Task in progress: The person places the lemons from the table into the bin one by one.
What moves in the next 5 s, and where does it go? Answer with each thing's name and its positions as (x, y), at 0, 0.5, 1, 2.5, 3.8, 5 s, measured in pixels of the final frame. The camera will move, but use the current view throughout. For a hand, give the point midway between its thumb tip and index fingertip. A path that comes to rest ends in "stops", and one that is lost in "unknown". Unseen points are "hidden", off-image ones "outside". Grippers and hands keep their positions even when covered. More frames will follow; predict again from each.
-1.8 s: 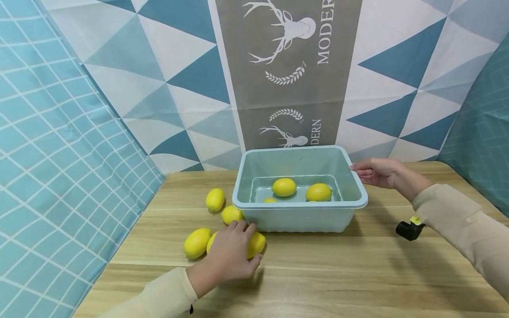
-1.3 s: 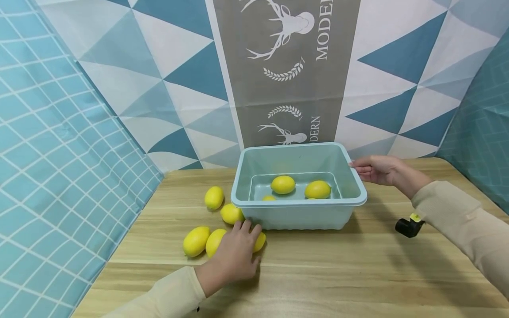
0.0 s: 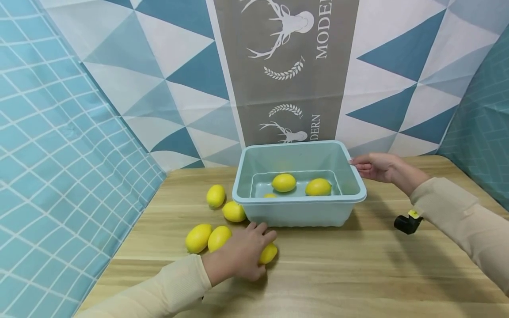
yellow lemon: (264, 252) (267, 250) (268, 245) (268, 203) (270, 161) (280, 155)
left hand: (265, 255) (266, 253) (268, 249) (269, 209) (270, 165) (278, 156)

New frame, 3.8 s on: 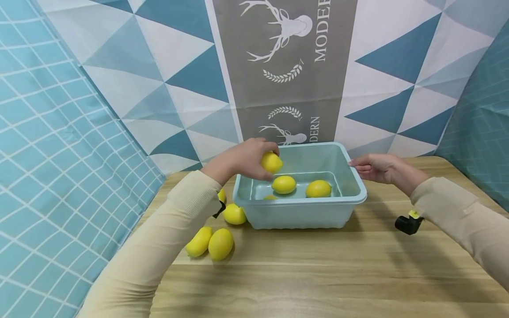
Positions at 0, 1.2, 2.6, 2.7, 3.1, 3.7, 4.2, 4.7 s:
yellow lemon: (270, 163) (280, 157) (273, 193) stops
left hand: (271, 167) (278, 158) (251, 176) (248, 177) (233, 184) (221, 211) (221, 228) (225, 241)

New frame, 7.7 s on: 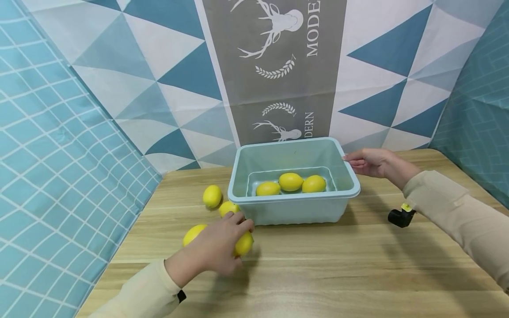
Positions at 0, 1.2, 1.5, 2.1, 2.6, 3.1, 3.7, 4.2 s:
yellow lemon: (241, 243) (245, 228) (246, 225) (249, 213) (253, 195) (260, 175) (266, 161) (273, 157)
left hand: (240, 248) (246, 234) (247, 231) (249, 221) (252, 200) (261, 181) (266, 166) (272, 163)

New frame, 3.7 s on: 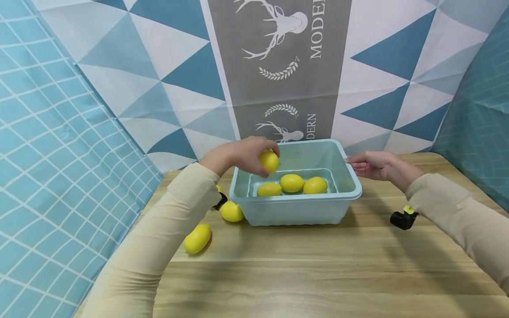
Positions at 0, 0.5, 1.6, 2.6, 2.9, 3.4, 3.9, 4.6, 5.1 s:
yellow lemon: (268, 162) (275, 158) (300, 193) stops
left hand: (268, 166) (274, 163) (259, 166) (233, 187) (224, 194) (213, 214) (199, 226) (200, 235) (202, 237)

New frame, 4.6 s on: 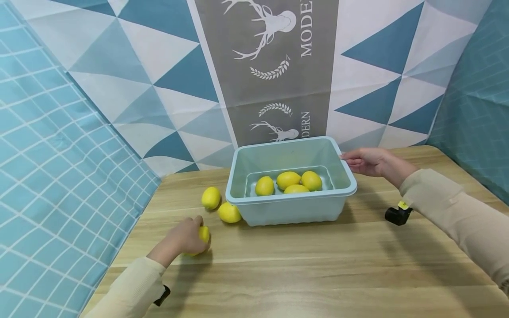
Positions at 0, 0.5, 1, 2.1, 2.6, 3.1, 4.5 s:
yellow lemon: (198, 240) (201, 237) (204, 236) (206, 235) (208, 233) (208, 229) (208, 210)
left hand: (198, 237) (201, 240) (202, 240) (204, 238) (206, 234) (206, 232) (206, 214)

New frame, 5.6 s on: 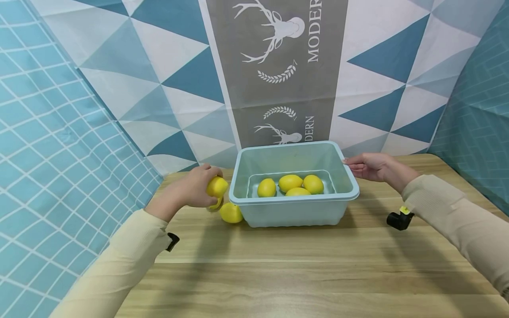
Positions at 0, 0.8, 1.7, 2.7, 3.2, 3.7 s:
yellow lemon: (216, 187) (226, 172) (240, 163) (263, 159) (271, 164) (274, 165)
left hand: (212, 191) (223, 175) (237, 165) (260, 160) (269, 165) (273, 165)

